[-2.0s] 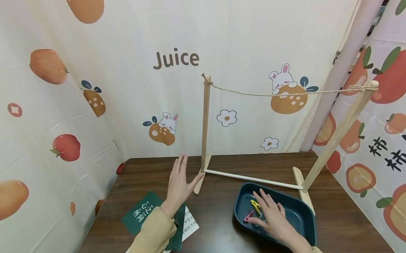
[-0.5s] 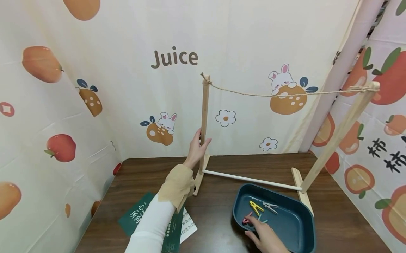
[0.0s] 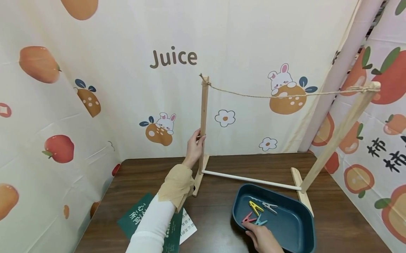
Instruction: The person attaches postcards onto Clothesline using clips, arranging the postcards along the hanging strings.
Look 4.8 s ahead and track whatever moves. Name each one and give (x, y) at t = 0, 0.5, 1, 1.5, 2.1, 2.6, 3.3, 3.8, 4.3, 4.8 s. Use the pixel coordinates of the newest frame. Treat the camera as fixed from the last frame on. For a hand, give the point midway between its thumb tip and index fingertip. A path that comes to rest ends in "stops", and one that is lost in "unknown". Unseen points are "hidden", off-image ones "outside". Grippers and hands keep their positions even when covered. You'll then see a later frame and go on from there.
wooden clothesline stand with string: (204, 126) (200, 128) (193, 129) (183, 130) (174, 132) (169, 132) (165, 133) stops
dark blue plastic tray: (273, 217) (272, 216) (268, 212) (265, 208) (259, 204) (255, 202) (250, 201) stops
left hand: (204, 132) (202, 133) (195, 135) (186, 137) (177, 140) (173, 141) (168, 142) stops
right hand: (244, 233) (243, 232) (241, 231) (240, 229) (237, 226) (235, 225) (230, 225) (229, 225) (233, 219) (242, 205)

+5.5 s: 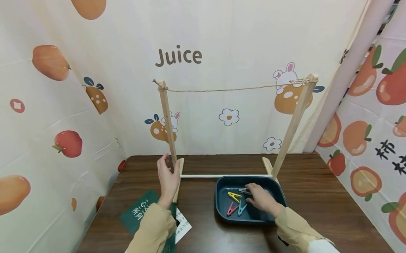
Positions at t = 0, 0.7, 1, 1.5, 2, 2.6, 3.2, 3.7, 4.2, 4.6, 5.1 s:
gray clothespin: (245, 191) (245, 191) (245, 191) (245, 191) (237, 188) (238, 190) (237, 192) (231, 195) (230, 193) (233, 191) (240, 195)
dark green postcard with two lines of small white text: (167, 230) (167, 230) (167, 230) (167, 230) (167, 230) (167, 230) (167, 230) (167, 230) (167, 230) (167, 230) (161, 224)
left hand: (173, 158) (206, 196) (214, 206) (220, 211) (220, 213) (220, 213) (217, 213) (205, 217) (179, 222) (163, 227) (157, 231)
right hand: (246, 195) (247, 194) (247, 196) (248, 195) (249, 195) (251, 196) (251, 199) (248, 202) (252, 202) (256, 204) (259, 207)

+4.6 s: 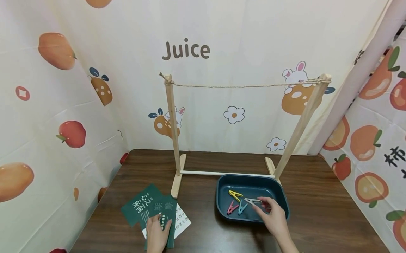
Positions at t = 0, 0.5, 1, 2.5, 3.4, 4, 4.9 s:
gray clothespin: (253, 202) (255, 206) (255, 208) (267, 198) (285, 174) (297, 157) (307, 122)
dark green postcard with two lines of small white text: (162, 221) (162, 221) (161, 221) (159, 219) (187, 194) (210, 177) (241, 158)
left hand: (163, 221) (157, 225) (155, 227) (149, 217) (178, 196) (199, 179) (231, 159)
right hand: (257, 204) (260, 208) (259, 209) (272, 199) (291, 177) (302, 157) (311, 120)

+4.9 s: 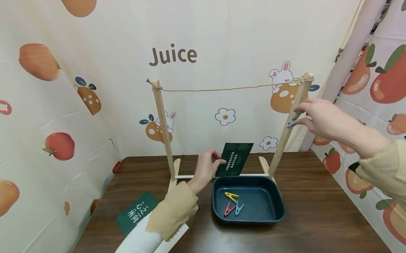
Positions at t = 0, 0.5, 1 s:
gray clothespin: (294, 120) (298, 102) (305, 86)
dark green postcard with two lines of small white text: (233, 160) (252, 151) (268, 147)
left hand: (224, 161) (242, 152) (257, 147)
right hand: (298, 117) (301, 99) (310, 82)

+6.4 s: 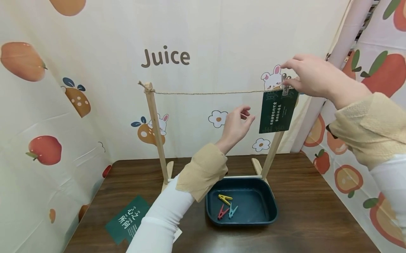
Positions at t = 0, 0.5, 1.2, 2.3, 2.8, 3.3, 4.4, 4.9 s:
left hand: (254, 112) (238, 129) (215, 159) (207, 201) (208, 209) (210, 213) stops
right hand: (285, 73) (294, 81) (281, 126) (252, 185) (243, 202) (238, 207) (232, 210) (234, 211)

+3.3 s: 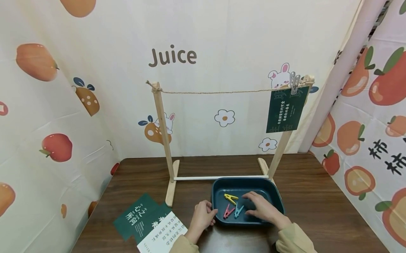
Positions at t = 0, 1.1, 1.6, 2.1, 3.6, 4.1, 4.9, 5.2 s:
light blue clothespin: (238, 211) (238, 210) (239, 211) (241, 210) (245, 205) (248, 204) (256, 198) (258, 194)
left hand: (216, 212) (216, 212) (215, 212) (216, 212) (169, 229) (162, 236) (160, 235) (158, 231)
right hand: (244, 207) (238, 210) (240, 210) (244, 211) (249, 207) (252, 206) (259, 199) (261, 195)

